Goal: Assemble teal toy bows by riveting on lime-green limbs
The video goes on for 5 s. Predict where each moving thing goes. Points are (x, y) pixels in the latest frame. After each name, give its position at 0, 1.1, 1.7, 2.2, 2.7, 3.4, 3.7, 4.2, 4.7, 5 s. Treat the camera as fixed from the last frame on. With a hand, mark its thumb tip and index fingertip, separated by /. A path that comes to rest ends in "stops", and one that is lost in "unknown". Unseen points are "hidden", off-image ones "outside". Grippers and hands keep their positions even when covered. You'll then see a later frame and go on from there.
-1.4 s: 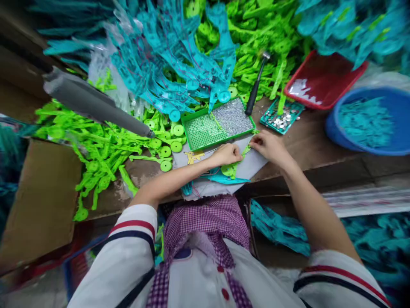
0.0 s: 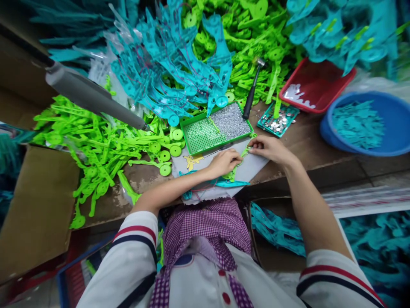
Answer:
left hand: (240, 161)/(243, 162) (240, 161)/(243, 152) (234, 166)/(239, 170) (233, 164)/(241, 166) (231, 166)/(240, 164) (223, 172)/(229, 173) (217, 170)/(225, 171) (219, 176)/(222, 175) stops
right hand: (247, 150)/(249, 147) (247, 152)/(248, 146) (242, 162)/(238, 160) (243, 159)/(241, 160) (241, 158)/(241, 161) (238, 163)/(241, 161) (237, 163)/(241, 162) (235, 166)/(241, 163) (231, 156)/(237, 147) (220, 158)/(219, 154)

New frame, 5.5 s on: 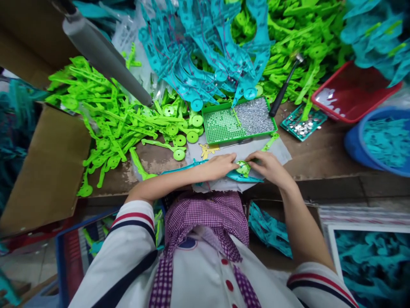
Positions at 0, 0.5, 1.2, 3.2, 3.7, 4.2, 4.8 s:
lime-green limb cover half: (309, 101) (309, 101) (309, 101) (309, 101) (309, 101) (316, 104) (304, 109)
left hand: (230, 167)/(237, 169) (227, 167)/(230, 167) (219, 162)/(222, 170) unknown
right hand: (249, 162)/(246, 162) (239, 170)/(233, 166) (239, 173)/(229, 168) (281, 154)/(278, 149) (302, 114)/(307, 115) (312, 120)/(315, 125) (312, 145)/(317, 147)

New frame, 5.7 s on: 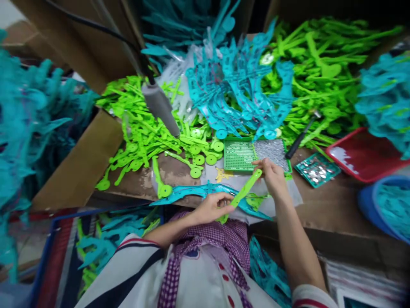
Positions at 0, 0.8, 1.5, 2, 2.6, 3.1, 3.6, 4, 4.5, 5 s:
lime-green limb cover half: (242, 194) (167, 202) (140, 167) (222, 166) (269, 167) (274, 180) (269, 183) stops
clear plastic limb insert: hidden hidden (267, 126) (320, 205) (306, 202) (292, 197) (281, 194) stops
left hand: (234, 211)/(233, 204) (164, 214)/(168, 212) (154, 187)/(149, 180) (221, 192)/(214, 183) (262, 184)/(262, 178) (265, 188)/(262, 187) (259, 201)/(254, 193) (261, 205)/(255, 194) stops
right hand: (263, 163)/(257, 172) (175, 110)/(181, 107) (321, 111)/(302, 99) (300, 200)/(305, 197) (304, 200)/(302, 200) (286, 198)/(288, 194) (273, 196)/(279, 195) (269, 195)/(278, 193) (281, 190)/(284, 183) (278, 190)/(283, 182)

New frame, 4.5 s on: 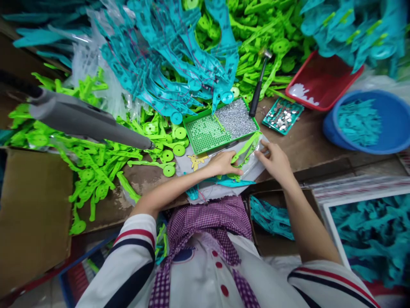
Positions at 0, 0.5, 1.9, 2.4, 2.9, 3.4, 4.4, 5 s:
lime-green limb cover half: (243, 150) (244, 150) (245, 148) (244, 149) (249, 148) stops
left hand: (243, 174)/(235, 165) (243, 173)/(235, 164) (243, 174)/(235, 165) (244, 174)/(236, 164) (247, 155)/(246, 152) (249, 158)/(249, 151) (254, 158)/(252, 149) (253, 158)/(250, 150)
right hand: (256, 151)/(258, 142) (254, 152)/(257, 141) (260, 134)/(263, 140) stops

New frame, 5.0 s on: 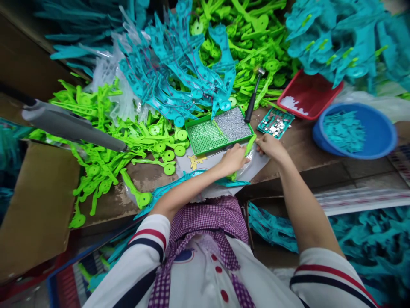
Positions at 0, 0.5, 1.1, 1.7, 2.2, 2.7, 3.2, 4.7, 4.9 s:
lime-green limb cover half: (247, 151) (240, 148) (249, 154) (248, 155) (244, 159) (242, 160) stops
left hand: (248, 160)/(246, 153) (239, 158)/(242, 148) (251, 159)/(250, 155) (249, 163)/(249, 155) (238, 168)/(238, 166) (234, 171)/(234, 168) (229, 168)/(233, 166) (220, 175)/(221, 177) (224, 172)/(223, 173)
right hand: (255, 141)/(256, 148) (255, 140)/(258, 141) (257, 140)/(256, 136) (255, 139)/(253, 138) (255, 139)/(254, 140) (255, 139)/(253, 140) (255, 139)/(253, 141) (231, 172)/(231, 168) (232, 173)/(230, 167)

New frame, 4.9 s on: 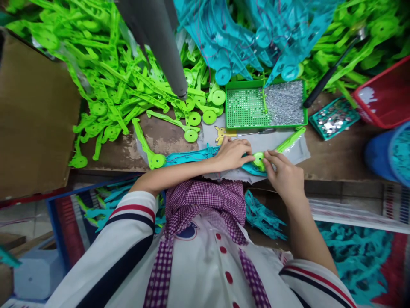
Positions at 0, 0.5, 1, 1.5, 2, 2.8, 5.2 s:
lime-green limb cover half: (281, 149) (280, 150) (275, 152) (277, 149) (282, 146) (279, 149) (294, 136)
grey electric screwdriver: (159, 43) (159, 43) (159, 43) (159, 43) (159, 43) (159, 43) (241, 7)
left hand: (254, 157)/(251, 157) (259, 161)/(263, 154) (259, 161)/(261, 156) (259, 160)/(260, 156) (280, 155)/(274, 155) (273, 164)/(277, 154) (263, 155)/(264, 154)
right hand: (264, 160)/(260, 153) (319, 136)/(310, 123) (295, 137)/(298, 125) (286, 149)/(282, 140) (302, 141)/(297, 130) (295, 138)/(290, 131) (183, 47)/(195, 14)

